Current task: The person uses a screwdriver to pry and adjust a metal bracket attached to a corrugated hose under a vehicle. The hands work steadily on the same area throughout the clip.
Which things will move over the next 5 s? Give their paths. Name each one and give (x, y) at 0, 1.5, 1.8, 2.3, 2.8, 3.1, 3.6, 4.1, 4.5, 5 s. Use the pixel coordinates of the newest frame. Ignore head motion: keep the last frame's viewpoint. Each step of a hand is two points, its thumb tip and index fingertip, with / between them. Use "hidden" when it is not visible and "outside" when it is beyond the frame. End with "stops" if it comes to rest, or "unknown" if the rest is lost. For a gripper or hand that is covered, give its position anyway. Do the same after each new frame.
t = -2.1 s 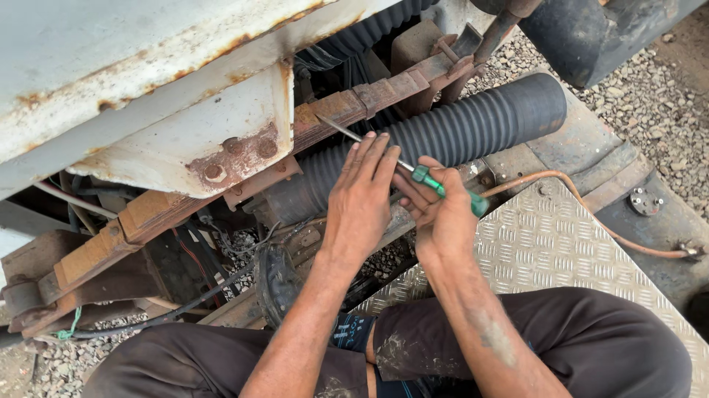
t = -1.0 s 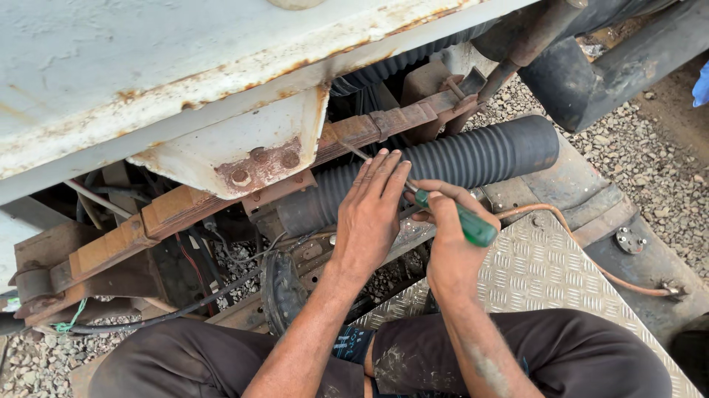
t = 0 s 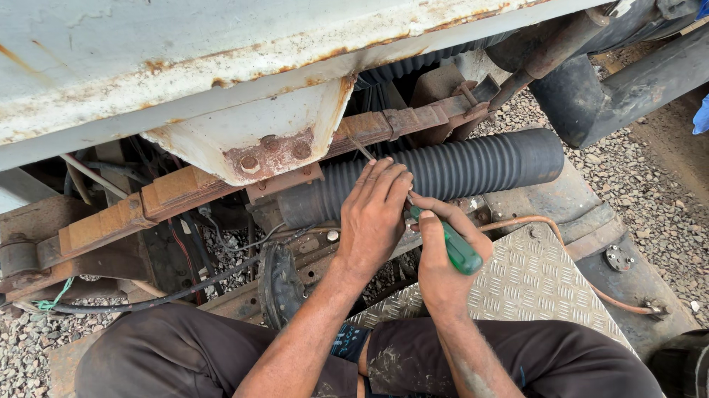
right hand: (428, 213)/(419, 196) (419, 218)/(412, 199) (418, 219)/(411, 200) (418, 217)/(412, 199) (413, 215)/(406, 197) (417, 216)/(410, 199) stops

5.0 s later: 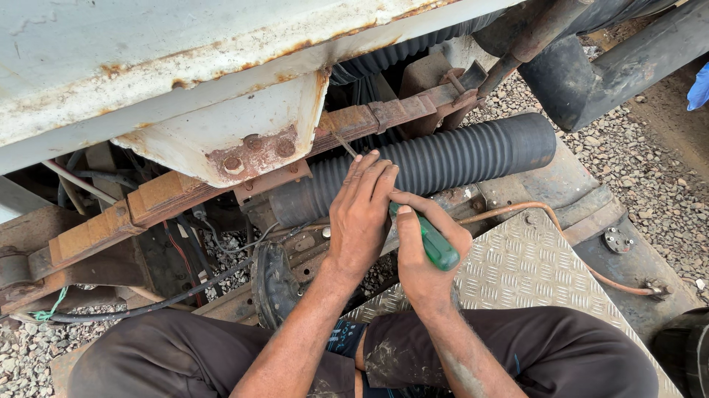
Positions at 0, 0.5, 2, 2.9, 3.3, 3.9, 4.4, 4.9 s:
green-handled screwdriver: (393, 206) (392, 203) (373, 195) (368, 191) (368, 195) (359, 190) (363, 191) (355, 196)
left hand: (383, 193)/(392, 164) (383, 191)/(389, 164) (364, 181)/(368, 154) (361, 179)/(366, 154) (361, 179)/(364, 160) (354, 180)/(358, 155) (363, 180)/(363, 162) (354, 179)/(355, 161)
right hand: (406, 212)/(397, 193) (405, 209)/(396, 191) (381, 197)/(376, 182) (378, 194)/(371, 179) (378, 197)/(371, 182) (370, 199)/(364, 180) (374, 197)/(367, 182) (365, 201)/(358, 184)

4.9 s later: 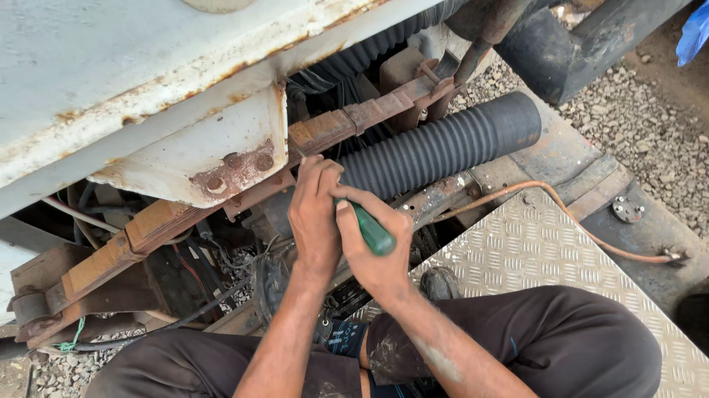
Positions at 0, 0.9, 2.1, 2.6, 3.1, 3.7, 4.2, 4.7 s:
green-handled screwdriver: (338, 200) (342, 198) (354, 211) (361, 211) (355, 216) (346, 202) (355, 204) (360, 199)
left hand: (337, 183)/(335, 166) (340, 188)/(339, 167) (345, 199)/(343, 177) (352, 202)/(355, 176) (352, 199)/(352, 176) (342, 191)/(343, 167) (348, 190)/(349, 166) (356, 193)/(359, 169)
right hand: (345, 204)/(338, 188) (349, 203)/(340, 191) (363, 220)/(355, 209) (372, 219)/(365, 206) (366, 219)/(359, 204) (349, 212)/(344, 194) (359, 210)/(354, 194) (366, 210)/(360, 193)

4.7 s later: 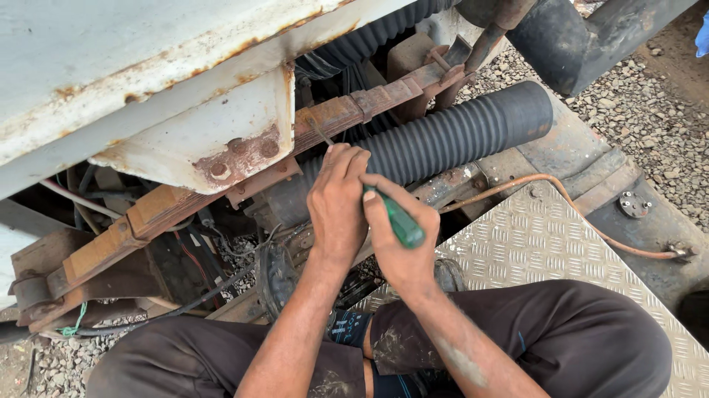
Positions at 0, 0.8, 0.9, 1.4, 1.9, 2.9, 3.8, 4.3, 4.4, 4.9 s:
green-handled screwdriver: (367, 187) (362, 190) (363, 185) (367, 178) (365, 180) (379, 186) (360, 182) (362, 193) (360, 187) (351, 189)
left hand: (362, 181)/(366, 157) (357, 173)/(357, 150) (358, 173)/(360, 148) (358, 173)/(364, 144) (355, 168)/(358, 141) (369, 179)/(371, 154) (354, 172)/(357, 148) (352, 180)/(354, 160) (353, 177)/(354, 156) (345, 177)/(347, 155)
right hand: (373, 198)/(367, 181) (367, 197)/(362, 177) (367, 194)/(362, 174) (373, 189)/(368, 171) (368, 187)/(364, 171) (387, 197)/(383, 182) (365, 188)/(361, 174) (365, 198)/(359, 182) (361, 196)/(356, 179) (353, 199)/(350, 179)

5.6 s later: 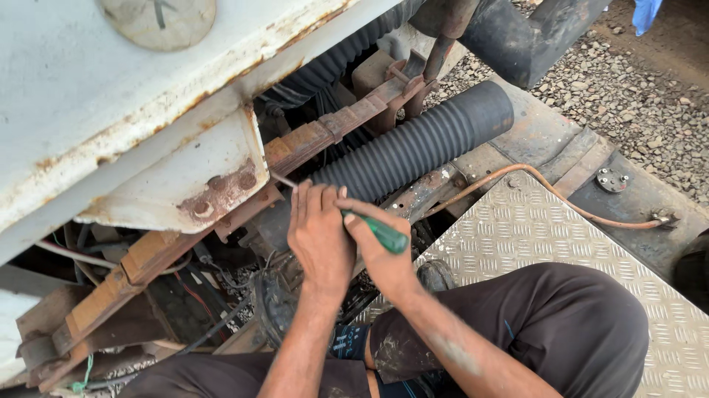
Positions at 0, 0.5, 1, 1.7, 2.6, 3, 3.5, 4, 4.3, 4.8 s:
green-handled screwdriver: (342, 210) (354, 212) (352, 214) (347, 202) (352, 191) (357, 183) (370, 169) (389, 186) (376, 195) (371, 195)
left hand: (340, 191)/(333, 189) (361, 196)/(354, 181) (349, 202)/(344, 178) (338, 200)/(335, 167) (350, 192)/(350, 162) (348, 184)/(351, 155) (356, 172)/(360, 149) (378, 186)/(377, 168) (363, 194)/(365, 171) (360, 193)/(361, 174)
right hand: (352, 218)/(341, 203) (353, 224)/(353, 199) (358, 224)/(353, 207) (353, 209)/(345, 193) (360, 201)/(355, 185) (365, 191)/(360, 176) (384, 176)/(375, 164) (412, 191)/(399, 179) (388, 200)/(380, 187) (381, 205)/(374, 190)

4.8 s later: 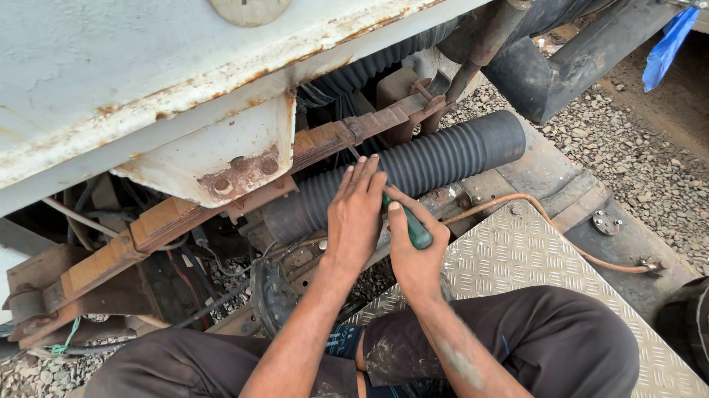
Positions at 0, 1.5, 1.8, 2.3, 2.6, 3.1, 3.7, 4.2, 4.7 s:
green-handled screwdriver: (385, 199) (387, 203) (380, 201) (381, 205) (382, 205) (376, 210) (378, 211) (381, 222) (385, 230)
left hand: (374, 197)/(378, 178) (374, 198)/(374, 182) (368, 199)/(371, 182) (368, 197)/(366, 180) (369, 205)/(367, 186) (367, 201)/(364, 181) (369, 199)/(365, 182) (373, 207)/(367, 189) (376, 214)/(369, 195)
right hand: (396, 209)/(390, 195) (401, 210)/(392, 196) (392, 209)/(385, 197) (395, 208)/(385, 197) (397, 213)/(387, 201) (386, 216)/(380, 202) (390, 217)/(381, 204) (391, 227)/(382, 213) (391, 239)/(384, 223)

